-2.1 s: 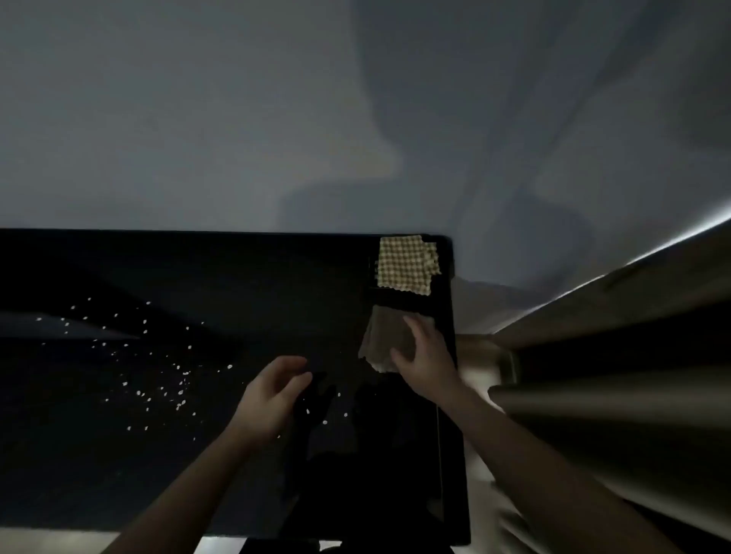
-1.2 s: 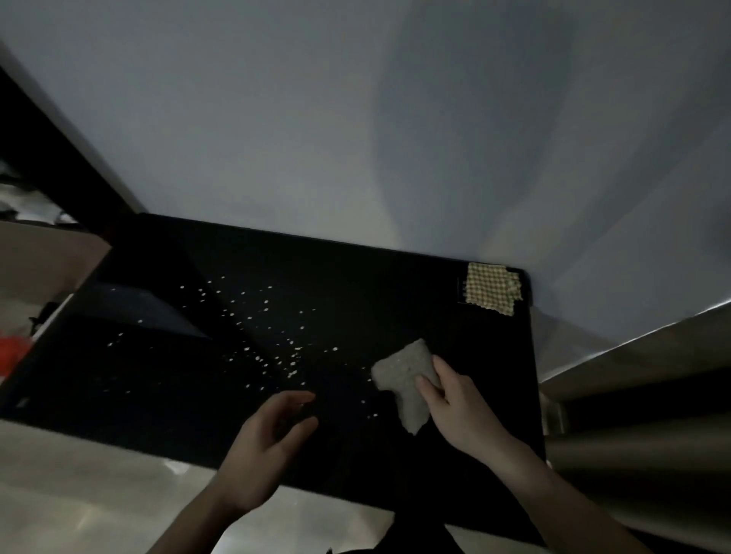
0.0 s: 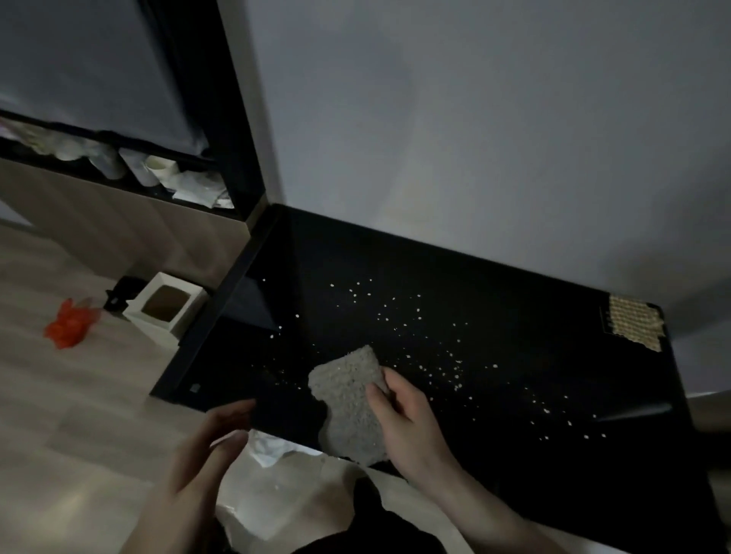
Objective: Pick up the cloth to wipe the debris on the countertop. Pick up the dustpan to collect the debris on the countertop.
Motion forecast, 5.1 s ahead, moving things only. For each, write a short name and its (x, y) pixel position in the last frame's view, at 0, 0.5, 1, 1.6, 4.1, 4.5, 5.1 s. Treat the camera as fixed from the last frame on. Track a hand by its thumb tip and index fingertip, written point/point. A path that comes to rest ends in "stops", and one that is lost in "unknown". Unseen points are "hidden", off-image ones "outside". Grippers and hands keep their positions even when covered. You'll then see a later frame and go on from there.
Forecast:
grey cloth: (349, 403) (215, 410) (200, 344) (221, 252) (311, 354) (283, 374) (292, 368)
black square dustpan bin: hidden (211, 326) (211, 326) (211, 326) hidden hidden (176, 470)
left hand: (243, 433)/(262, 404) (120, 351)/(142, 336) (108, 322)/(121, 321) (167, 314)/(165, 319) unknown
right hand: (370, 382)/(351, 378) (242, 400)/(230, 391) (222, 335)/(214, 328) (224, 262)/(228, 248) (274, 364)/(313, 340) (250, 377)/(281, 356) (293, 376)/(302, 352)

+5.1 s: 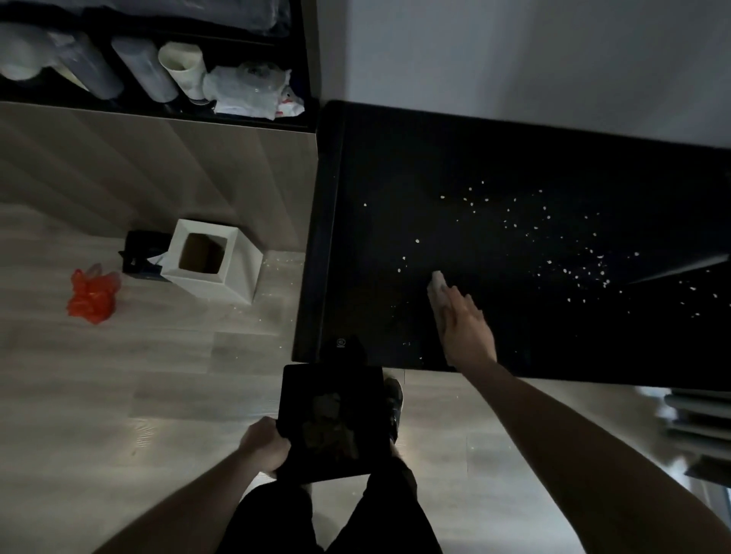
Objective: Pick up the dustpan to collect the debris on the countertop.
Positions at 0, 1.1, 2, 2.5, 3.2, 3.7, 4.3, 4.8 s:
grey cloth: (442, 300) (544, 303) (439, 273) (413, 247) (401, 290) (376, 186) (405, 354) (479, 226)
black square dustpan bin: (332, 420) (394, 411) (392, 408) (392, 410) (390, 405) (393, 404) (386, 409) (399, 401)
left hand: (279, 445)/(283, 450) (342, 438)/(343, 433) (340, 436)/(341, 433) (341, 434)/(339, 433) (337, 432)/(338, 426) (342, 429)/(345, 428) (349, 422)/(344, 424) (350, 422)/(347, 421)
right hand: (447, 309)/(445, 281) (537, 324)/(529, 294) (460, 273)/(448, 254) (413, 273)/(395, 254) (420, 280)/(409, 266) (370, 203)/(359, 184) (414, 382)/(385, 365) (495, 228)/(483, 203)

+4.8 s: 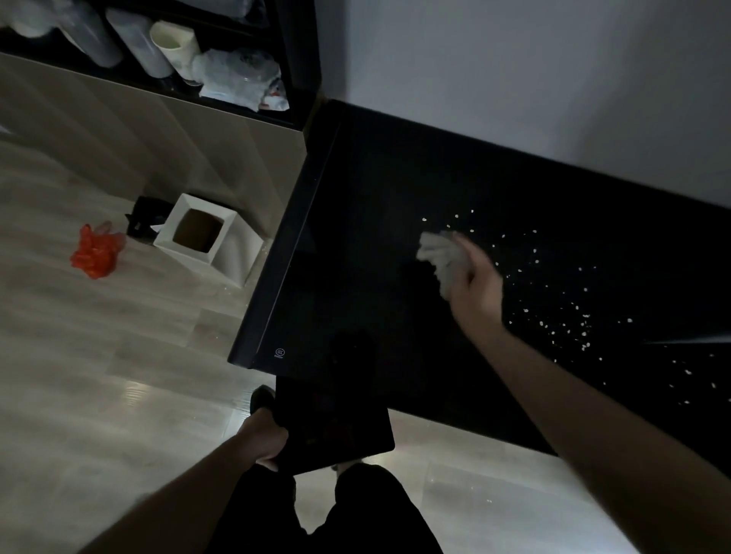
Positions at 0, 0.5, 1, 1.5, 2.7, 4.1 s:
grey cloth: (443, 260) (459, 213) (359, 353) (454, 272) (384, 421) (508, 389)
black square dustpan bin: (332, 425) (336, 426) (329, 425) (342, 429) (339, 442) (442, 459)
left hand: (274, 437)/(276, 433) (282, 436)/(288, 435) (284, 436)/(285, 431) (290, 438)/(292, 434) (291, 439)/(294, 444) (395, 467)/(391, 461)
right hand: (459, 265)/(451, 237) (437, 229)/(439, 198) (362, 390)/(335, 365) (469, 292)/(458, 263) (403, 442)/(389, 405) (528, 425)/(514, 372)

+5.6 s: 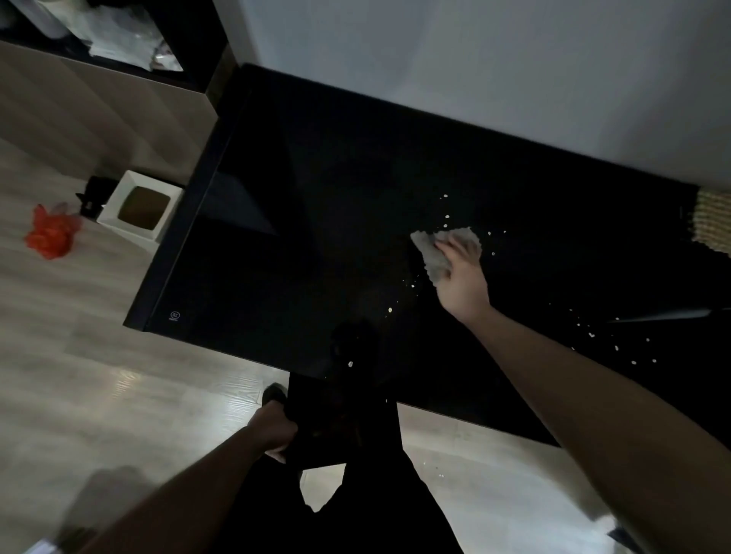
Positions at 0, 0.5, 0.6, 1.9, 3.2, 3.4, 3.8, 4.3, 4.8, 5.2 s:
grey cloth: (443, 251) (356, 363) (338, 386) (354, 360) (361, 290) (326, 368) (405, 273) (369, 320) (402, 434) (580, 414)
black square dustpan bin: (342, 421) (331, 424) (327, 431) (331, 422) (331, 411) (320, 422) (334, 414) (342, 417) (349, 435) (383, 446)
left hand: (290, 433)/(291, 433) (291, 428)/(289, 428) (291, 427)/(288, 430) (291, 426)/(291, 423) (278, 426)/(279, 429) (282, 423)/(281, 425) (284, 425)/(282, 429) (293, 434)/(301, 436) (299, 441)/(303, 446) (329, 456)/(335, 459)
right hand: (439, 272)/(435, 241) (365, 399)/(340, 362) (360, 415)/(330, 380) (369, 395)/(338, 361) (372, 324)/(346, 294) (348, 396)/(313, 369) (427, 297)/(410, 258) (380, 355)/(360, 320) (412, 459)/(406, 416) (592, 435)/(601, 392)

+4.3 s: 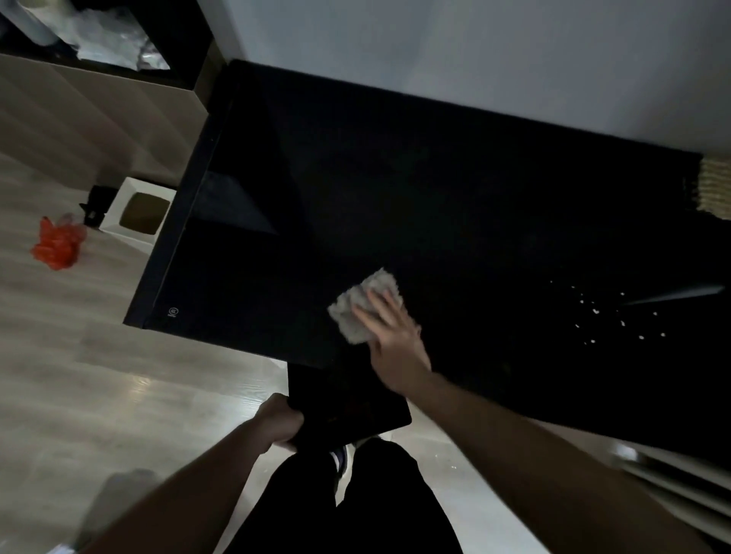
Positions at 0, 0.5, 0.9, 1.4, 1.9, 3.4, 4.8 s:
grey cloth: (365, 306) (402, 416) (583, 386) (622, 312) (520, 402) (521, 437) (553, 394)
black square dustpan bin: (345, 406) (353, 424) (387, 432) (456, 439) (480, 451) (487, 454) (485, 447)
left hand: (296, 424)/(304, 427) (302, 431)/(306, 436) (333, 444)/(339, 448) (409, 443)/(407, 443) (438, 454)/(451, 455) (440, 455)/(449, 457) (442, 458)/(437, 459)
right hand: (378, 340)/(356, 306) (414, 440)/(405, 397) (597, 408)/(603, 363) (616, 329)/(625, 302) (535, 436)/(505, 394) (541, 464)/(518, 420) (568, 412)/(558, 370)

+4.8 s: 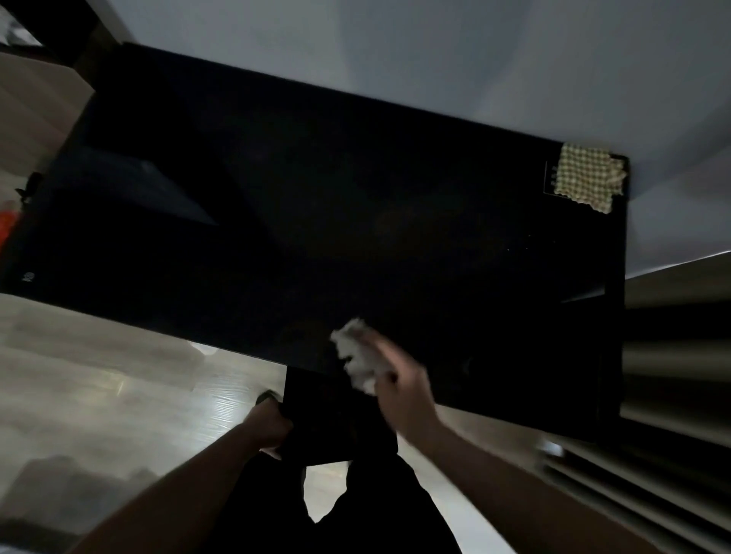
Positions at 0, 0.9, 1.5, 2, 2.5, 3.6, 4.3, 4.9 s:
grey cloth: (361, 355) (339, 389) (560, 319) (400, 374) (494, 315) (371, 308) (565, 325) (339, 403)
black square dustpan bin: (336, 418) (334, 428) (354, 423) (349, 424) (353, 426) (347, 421) (347, 426) (337, 430)
left hand: (286, 426)/(285, 428) (290, 424)/(289, 420) (299, 422)/(300, 423) (301, 426)/(304, 425) (294, 428)/(299, 422) (294, 427)/(292, 425) (293, 434)/(296, 426) (293, 431)/(288, 428)
right hand: (380, 374)/(363, 331) (358, 418)/(332, 392) (567, 331)/(565, 312) (400, 418)/(382, 369) (509, 331)/(511, 297) (366, 335)/(349, 306) (569, 325)/(579, 297) (353, 427)/(330, 392)

